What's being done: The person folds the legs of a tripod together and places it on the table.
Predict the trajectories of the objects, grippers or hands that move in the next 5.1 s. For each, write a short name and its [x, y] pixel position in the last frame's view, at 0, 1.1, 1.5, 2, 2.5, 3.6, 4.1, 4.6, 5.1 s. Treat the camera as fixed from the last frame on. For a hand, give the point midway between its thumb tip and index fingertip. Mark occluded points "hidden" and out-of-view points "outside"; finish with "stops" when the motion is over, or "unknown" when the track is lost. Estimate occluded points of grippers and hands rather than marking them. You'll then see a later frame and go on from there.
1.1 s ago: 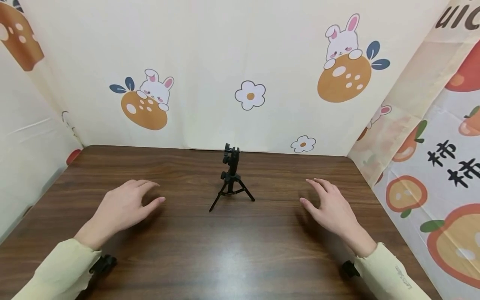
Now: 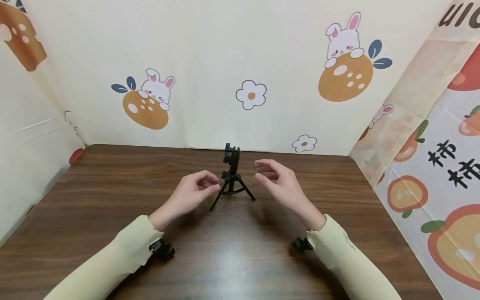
left hand: [218, 186] [225, 187] [223, 186] [223, 185] [223, 185] [226, 185] stops
right hand: [255, 170] [230, 151] [229, 152] [228, 150] [227, 153] [245, 172] [238, 195] [235, 201] [235, 201]

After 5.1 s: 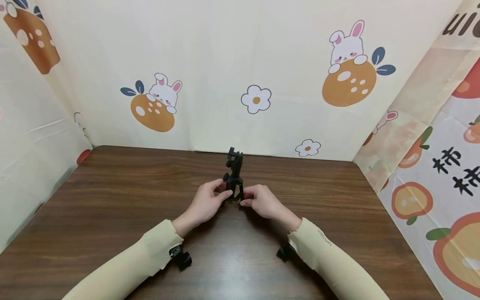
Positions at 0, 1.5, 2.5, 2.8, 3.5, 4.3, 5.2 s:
right hand: [239, 203] [242, 191] [239, 195] [240, 197] [237, 205] [238, 205] [239, 200]

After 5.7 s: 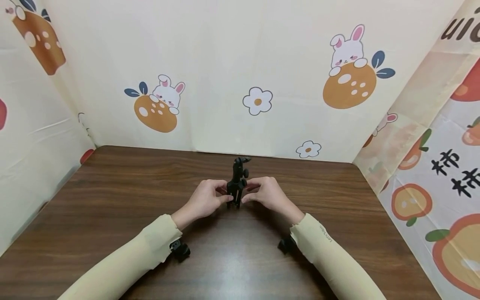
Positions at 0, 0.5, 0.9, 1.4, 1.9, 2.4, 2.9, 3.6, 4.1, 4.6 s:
right hand: [241, 195] [240, 190] [242, 190] [239, 195] [238, 203] [238, 203] [240, 201] [239, 192] [241, 168] [236, 162]

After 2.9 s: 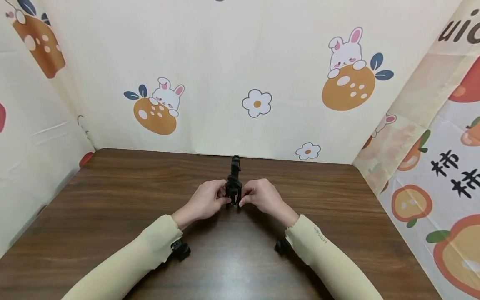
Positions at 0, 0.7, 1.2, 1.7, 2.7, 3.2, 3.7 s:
small black tripod: [234, 182] [234, 183] [234, 183] [234, 183] [236, 193] [236, 197] [235, 203]
left hand: [229, 198] [231, 198] [228, 201] [229, 203] [210, 198] [212, 197] [213, 202]
right hand: [240, 203] [239, 194] [241, 170] [236, 164] [264, 185] [263, 201] [260, 202]

